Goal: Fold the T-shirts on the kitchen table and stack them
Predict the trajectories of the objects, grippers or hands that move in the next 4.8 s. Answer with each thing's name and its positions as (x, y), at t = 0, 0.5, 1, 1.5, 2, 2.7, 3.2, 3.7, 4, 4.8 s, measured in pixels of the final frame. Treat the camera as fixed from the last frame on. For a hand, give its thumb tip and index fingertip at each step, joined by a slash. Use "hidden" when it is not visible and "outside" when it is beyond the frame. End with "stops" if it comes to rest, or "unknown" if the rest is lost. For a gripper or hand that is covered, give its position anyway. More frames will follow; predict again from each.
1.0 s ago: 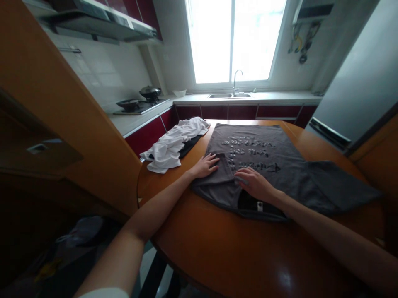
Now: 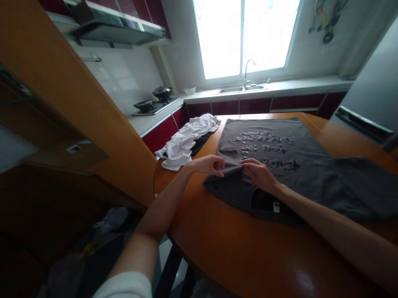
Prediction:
left hand: (225, 177)/(222, 171) (223, 187)/(222, 181) (224, 157)/(227, 152) (226, 149)/(229, 146) (229, 143)/(234, 141) (234, 156)/(233, 148) (220, 147)/(222, 143) (239, 160)/(240, 152) (235, 160)/(235, 152) (237, 165)/(239, 156)
right hand: (245, 168)/(239, 168) (246, 169)/(242, 172) (245, 170)/(239, 167) (246, 168)/(246, 167) (247, 172)/(243, 169) (240, 178)/(235, 171) (240, 178)/(236, 170) (239, 177)/(235, 171) (240, 178)/(235, 171) (231, 214)/(220, 192)

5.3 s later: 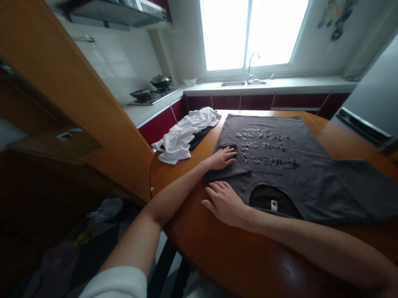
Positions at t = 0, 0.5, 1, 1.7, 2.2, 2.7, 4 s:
left hand: (236, 161)/(238, 154) (234, 159)/(237, 155) (234, 159)/(237, 154) (236, 160)/(238, 152) (228, 152)/(228, 144) (236, 159)/(238, 150) (235, 154)/(238, 148)
right hand: (203, 203)/(205, 193) (198, 206)/(202, 197) (199, 204)/(200, 196) (204, 194)/(208, 174) (202, 199)/(208, 181) stops

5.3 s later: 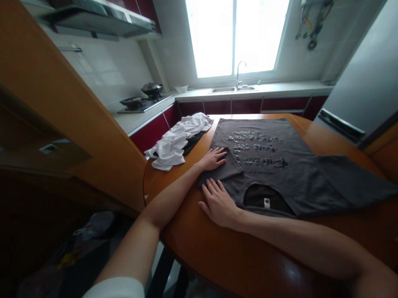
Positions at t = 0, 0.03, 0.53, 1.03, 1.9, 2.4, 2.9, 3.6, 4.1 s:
right hand: (199, 203)/(202, 185) (199, 203)/(202, 185) (203, 199)/(203, 185) (269, 163)/(268, 158) (297, 153)/(297, 149) (356, 164)/(368, 161) (366, 165)/(372, 160) (311, 147)/(306, 145) (314, 161)/(312, 153)

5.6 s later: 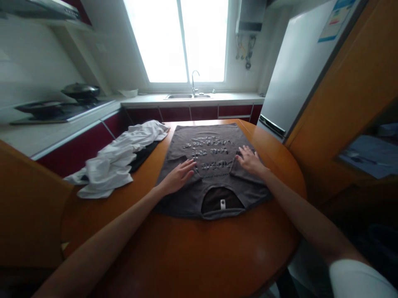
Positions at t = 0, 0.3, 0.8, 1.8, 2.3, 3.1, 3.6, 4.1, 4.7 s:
left hand: (194, 172)/(197, 164) (186, 171)/(185, 162) (181, 166)/(180, 159) (183, 166)/(184, 159) (179, 164)/(177, 156) (201, 185)/(205, 173) unknown
right hand: (237, 156)/(240, 149) (228, 163)/(233, 156) (241, 156)/(249, 151) (236, 161)/(242, 155) (243, 157)/(251, 152) (227, 167)/(232, 159) (227, 167)/(231, 159) (227, 167)/(231, 159) (229, 164)/(233, 157)

